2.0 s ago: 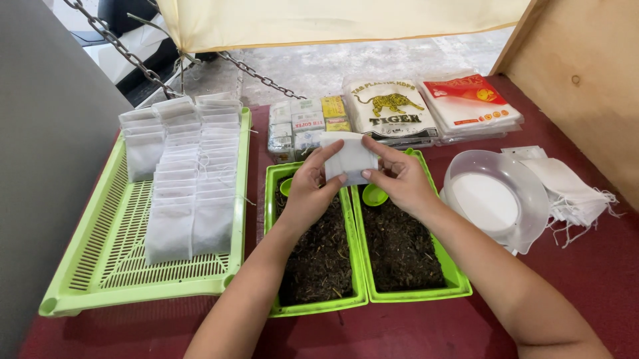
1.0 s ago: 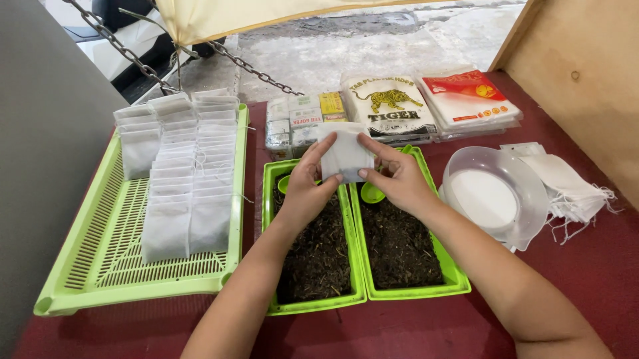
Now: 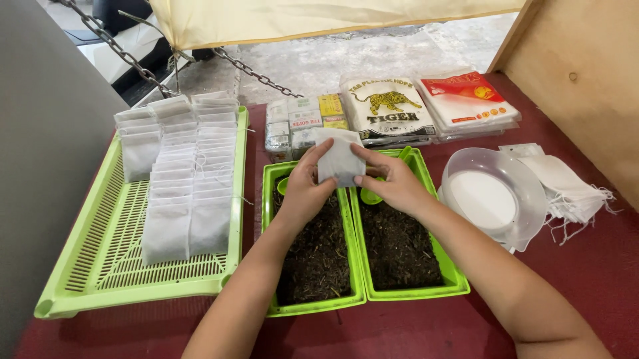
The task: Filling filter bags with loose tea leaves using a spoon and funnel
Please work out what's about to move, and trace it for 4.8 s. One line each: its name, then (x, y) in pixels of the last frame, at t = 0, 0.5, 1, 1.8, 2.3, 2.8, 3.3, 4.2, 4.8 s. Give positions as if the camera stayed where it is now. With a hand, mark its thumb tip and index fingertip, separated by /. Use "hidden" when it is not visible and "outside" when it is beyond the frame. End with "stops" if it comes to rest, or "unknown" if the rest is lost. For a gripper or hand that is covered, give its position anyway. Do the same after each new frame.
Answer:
filled white filter bag: (340, 158) (334, 157) (333, 157) (335, 157) (351, 152) (381, 159) (482, 163) (480, 162) (487, 161)
left hand: (334, 181)/(334, 137) (324, 179)/(328, 138) (322, 178)/(326, 137) (325, 181)/(330, 140) (336, 178)/(340, 135) (364, 197)/(374, 146) (450, 197)/(473, 160) (466, 179)/(475, 151) (460, 176)/(461, 139)
right hand: (356, 182)/(353, 146) (351, 194)/(346, 153) (351, 197)/(345, 154) (353, 195)/(344, 155) (380, 175)/(366, 143) (408, 162)/(407, 122) (512, 160)/(490, 143) (511, 151)/(503, 143) (532, 137)/(528, 116)

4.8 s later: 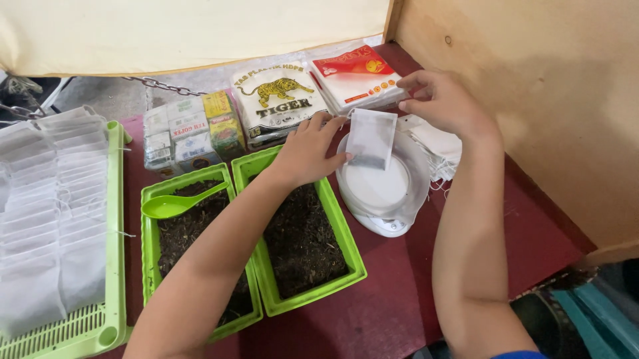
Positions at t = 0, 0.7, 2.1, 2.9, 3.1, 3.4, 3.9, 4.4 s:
filled white filter bag: (370, 140) (371, 139) (187, 256) (11, 251) outside outside outside outside
left hand: (347, 159)/(344, 120) (351, 159)/(346, 118) (195, 253)/(198, 237) (35, 268)/(18, 240) (5, 265)/outside outside outside outside
right hand: (404, 109)/(400, 87) (392, 120)/(399, 89) (222, 243)/(215, 240) (57, 227)/(19, 208) (26, 216)/(5, 202) outside outside (20, 192)/(6, 180)

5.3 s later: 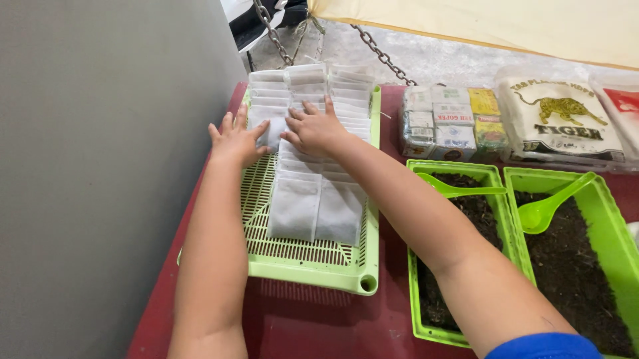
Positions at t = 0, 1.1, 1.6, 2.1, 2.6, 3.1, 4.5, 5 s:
empty white filter bag: hidden hidden outside outside outside outside (532, 218) (532, 232)
left hand: (269, 149)/(267, 123) (594, 187)/(620, 147) outside outside outside outside (537, 213)/(557, 202) (568, 217)/(594, 219)
right hand: (284, 132)/(287, 121) outside outside outside outside outside (586, 222)/(581, 209) (588, 237)/(591, 230)

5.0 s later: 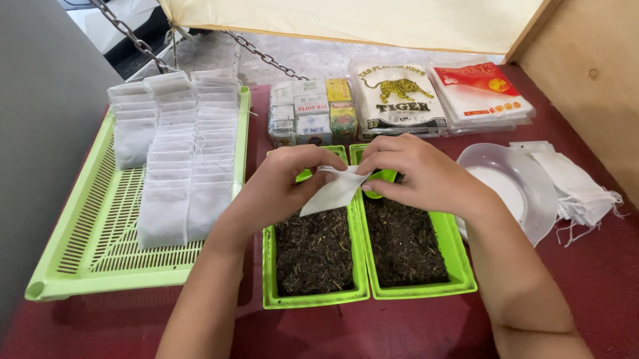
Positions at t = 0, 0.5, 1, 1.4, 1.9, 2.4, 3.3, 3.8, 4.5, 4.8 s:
empty white filter bag: (332, 191) (353, 204) (349, 210) (354, 205) (348, 207) (354, 171) (334, 208) (349, 192) (355, 164) (352, 171)
left hand: (333, 174)/(344, 171) (335, 192)/(334, 185) (339, 184)/(339, 185) (347, 199)/(342, 194) (348, 191)/(341, 187) (337, 200)/(344, 133) (347, 234)/(371, 170) (345, 204)/(362, 177) (375, 203)/(353, 124) (371, 196)/(349, 133)
right hand: (364, 187)/(362, 181) (370, 183)/(374, 183) (368, 197)/(374, 194) (363, 197)/(368, 191) (371, 194)/(377, 191) (384, 168)/(385, 171) (361, 199)/(355, 194) (376, 185)/(380, 186) (372, 175)/(366, 171) (358, 186)/(349, 181)

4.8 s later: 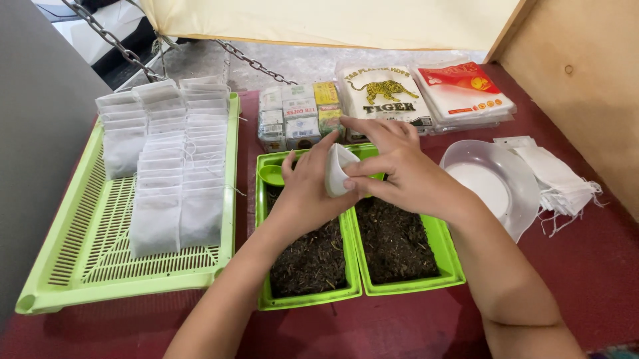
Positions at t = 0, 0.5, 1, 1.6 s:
left hand: (360, 194)/(336, 134) (358, 196)/(354, 151) (359, 198)/(353, 151) (356, 198)/(354, 158)
right hand: (346, 185)/(337, 180) (387, 156)/(387, 138) (394, 156)/(391, 145) (378, 160)/(367, 164)

